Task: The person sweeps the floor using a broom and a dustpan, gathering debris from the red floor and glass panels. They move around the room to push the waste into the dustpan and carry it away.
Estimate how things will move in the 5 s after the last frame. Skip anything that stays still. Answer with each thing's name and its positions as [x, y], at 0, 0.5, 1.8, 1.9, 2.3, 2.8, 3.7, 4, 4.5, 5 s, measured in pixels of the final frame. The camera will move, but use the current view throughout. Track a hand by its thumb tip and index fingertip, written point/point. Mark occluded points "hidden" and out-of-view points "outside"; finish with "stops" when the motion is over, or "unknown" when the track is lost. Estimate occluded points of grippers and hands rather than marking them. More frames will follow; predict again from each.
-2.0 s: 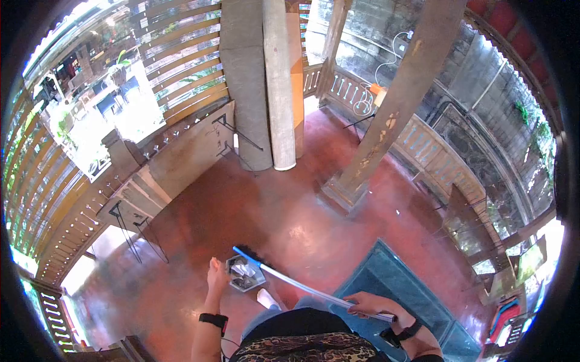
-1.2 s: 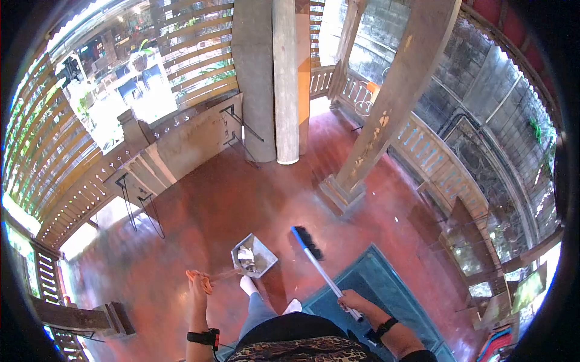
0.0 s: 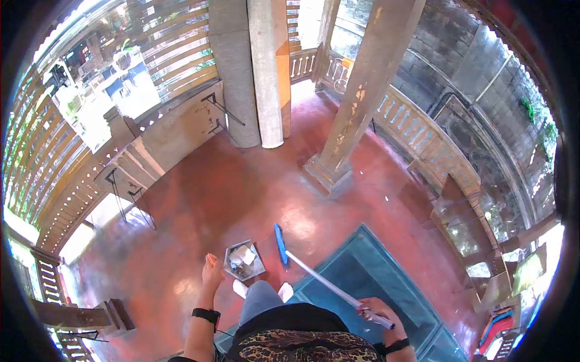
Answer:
blue broom with black bristles and silver handle: [313, 273] [352, 242] [271, 311] [276, 303] [262, 314] [269, 311] [252, 300] [234, 312] [284, 262] [237, 224]
grey dustpan with long orange handle: [244, 261] [248, 260] [212, 282] [209, 283] [207, 285] [199, 286] [191, 288] [196, 287] [179, 271] [161, 275]
left hand: [218, 261]/[218, 262] [236, 254]/[233, 252] [208, 254]/[204, 252] [205, 257]/[200, 253] [209, 265]/[202, 258] [203, 267]/[200, 261] [195, 269]/[194, 267] [193, 266]/[190, 260] [156, 275]/[156, 273] [140, 304]/[138, 299]
right hand: [359, 307]/[357, 307] [358, 273]/[359, 274] outside/[284, 361] [278, 361]/[284, 359] [262, 357]/[266, 356] [272, 359]/[276, 358] [259, 344]/[264, 343] [264, 352]/[266, 350] [286, 296]/[291, 297] [236, 250]/[241, 251]

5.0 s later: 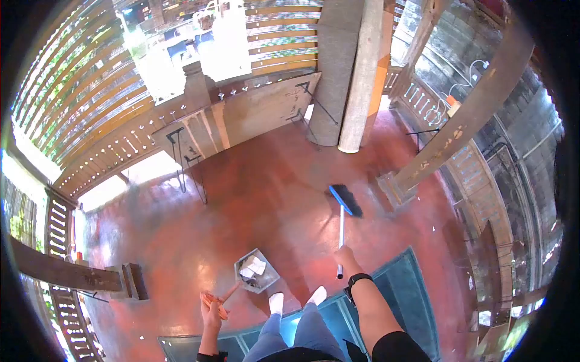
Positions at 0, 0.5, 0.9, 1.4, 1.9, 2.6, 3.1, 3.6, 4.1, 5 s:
blue broom with black bristles and silver handle: [342, 226] [296, 269] [313, 304] [342, 277] [297, 350] [330, 334] outside outside outside [270, 295]
grey dustpan with long orange handle: [256, 271] [230, 276] [227, 294] [226, 315] [233, 353] outside outside outside outside [155, 343]
left hand: [217, 303]/[213, 296] [206, 300]/[204, 296] [208, 298]/[204, 293] [204, 325]/[200, 321] outside outside outside outside outside [143, 353]/[140, 350]
right hand: [335, 253]/[338, 254] [323, 313]/[326, 308] [351, 356]/[354, 348] [343, 311]/[347, 310] outside [340, 361]/[342, 359] outside outside outside [277, 324]/[278, 325]

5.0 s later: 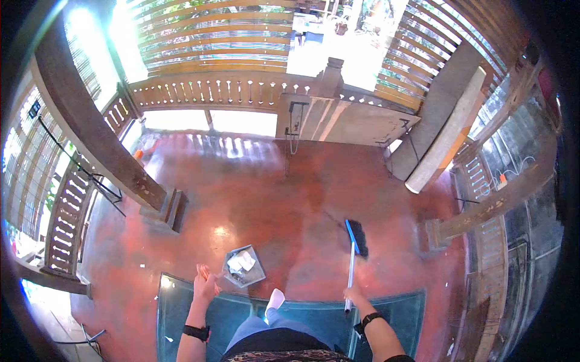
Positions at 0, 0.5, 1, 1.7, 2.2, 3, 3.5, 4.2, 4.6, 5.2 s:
blue broom with black bristles and silver handle: [352, 262] [289, 262] [264, 247] [190, 273] [209, 300] [212, 333] [277, 355] [192, 359] [214, 355] [155, 331]
grey dustpan with long orange handle: [243, 267] [217, 274] [181, 289] [141, 305] [137, 307] [153, 330] [153, 351] [134, 344] [125, 335] [108, 330]
left hand: [214, 276]/[209, 271] [186, 282]/[183, 280] [149, 301]/[148, 298] [129, 319]/[126, 316] [126, 317]/[125, 316] [130, 338]/[129, 333] [128, 357]/[126, 351] [116, 344]/[115, 340] [108, 333]/[109, 329] [94, 330]/[95, 327]
right hand: [344, 290]/[344, 291] [307, 297]/[311, 297] [293, 282]/[297, 278] [218, 301]/[222, 295] [247, 346]/[251, 340] [241, 361]/[243, 360] outside outside outside [167, 361]/outside

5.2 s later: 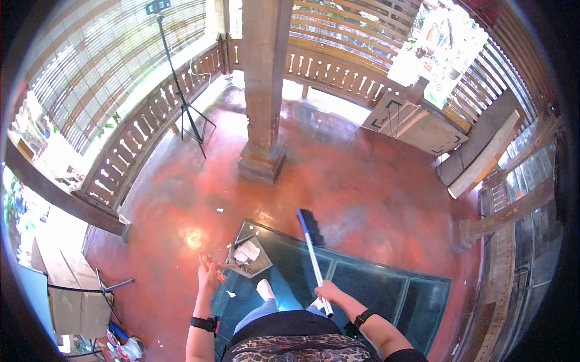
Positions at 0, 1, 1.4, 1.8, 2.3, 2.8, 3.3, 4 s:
blue broom with black bristles and silver handle: [312, 253] [267, 237] [256, 201] [244, 213] [229, 179] [205, 241] [205, 241] [174, 273]
grey dustpan with long orange handle: [248, 257] [200, 250] [198, 245] [196, 239] [182, 257] [157, 287] [149, 297] [145, 302]
small white paper scrap: [220, 210] [220, 210] [220, 210] [220, 210] [220, 210] [220, 210] [220, 210] [139, 280]
small white paper scrap: [232, 246] [232, 246] [232, 246] [232, 246] [232, 246] [232, 246] [232, 246] [188, 267]
left hand: [215, 261]/[212, 258] [177, 272]/[174, 267] [173, 267]/[169, 264] [174, 272]/[169, 268] [169, 297]/[163, 294] [147, 308]/[144, 308] [138, 304]/[136, 304] [135, 293]/[133, 295]
right hand: [316, 291]/[319, 295] [281, 259]/[284, 261] [289, 224]/[290, 222] [272, 228]/[274, 230] [254, 196]/[254, 195] [242, 249]/[245, 250] [228, 263]/[232, 262] [209, 282]/[210, 281]

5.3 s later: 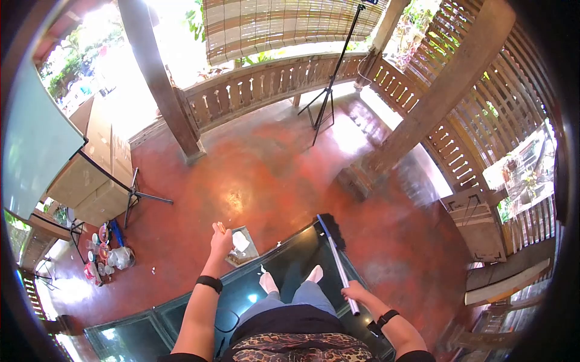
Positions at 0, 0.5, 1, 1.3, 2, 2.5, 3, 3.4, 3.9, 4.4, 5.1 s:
blue broom with black bristles and silver handle: [336, 256] [315, 254] [332, 249] [296, 263] [303, 246] [284, 277] [283, 290] [301, 310] [296, 307] [210, 299] [198, 275]
grey dustpan with long orange handle: [241, 247] [237, 246] [236, 247] [239, 247] [237, 250] [237, 257] [233, 272] [228, 281] [190, 276] [161, 258] [156, 260]
twisted white paper scrap: [263, 269] [263, 269] [263, 269] [263, 269] [263, 269] [263, 269] [263, 269] [263, 269] [263, 269] [190, 267] [184, 256]
left hand: [228, 231]/[220, 227] [224, 223]/[215, 221] [223, 228]/[213, 222] [226, 225]/[219, 222] [224, 227]/[215, 225] [222, 236]/[213, 231] [213, 255]/[207, 251] [200, 273]/[196, 268] [158, 254]/[157, 250] [151, 238]/[149, 235] [156, 240]/[152, 233]
right hand: [342, 292]/[344, 294] [358, 281]/[359, 280] [335, 279]/[337, 280] [316, 292]/[318, 292] [314, 279]/[317, 277] [328, 307]/[322, 302] [308, 322]/[307, 319] [332, 346]/[328, 340] [295, 336]/[295, 339] [221, 330]/[224, 330] [206, 317]/[211, 314]

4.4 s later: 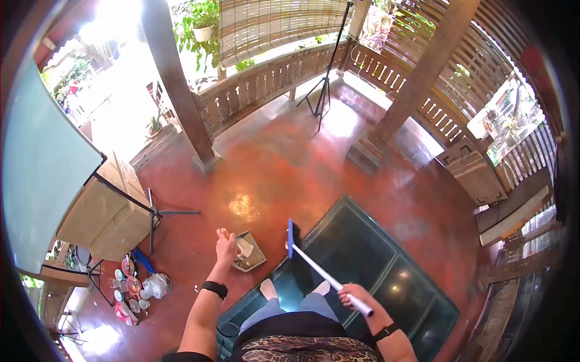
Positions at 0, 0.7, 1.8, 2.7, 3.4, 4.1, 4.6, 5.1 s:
blue broom with black bristles and silver handle: [317, 268] [289, 256] [323, 188] [279, 252] [275, 273] [317, 246] [287, 306] [315, 284]
grey dustpan with long orange handle: [247, 252] [240, 257] [232, 233] [222, 250] [225, 262] [226, 282] [226, 326] [218, 354]
twisted white paper scrap: [287, 246] [276, 241] hidden hidden hidden hidden hidden hidden
left hand: [231, 234]/[225, 234] [240, 233]/[226, 231] [210, 237]/[210, 237] [219, 224]/[210, 229] [221, 225]/[212, 229] [188, 296]/[186, 295] [188, 336]/[190, 334] outside
right hand: [340, 291]/[341, 291] [312, 293]/[312, 289] [331, 211]/[334, 213] [325, 261]/[321, 260] [314, 294]/[306, 288] [329, 276]/[332, 276] [333, 320]/[331, 318] [335, 305]/[337, 304]

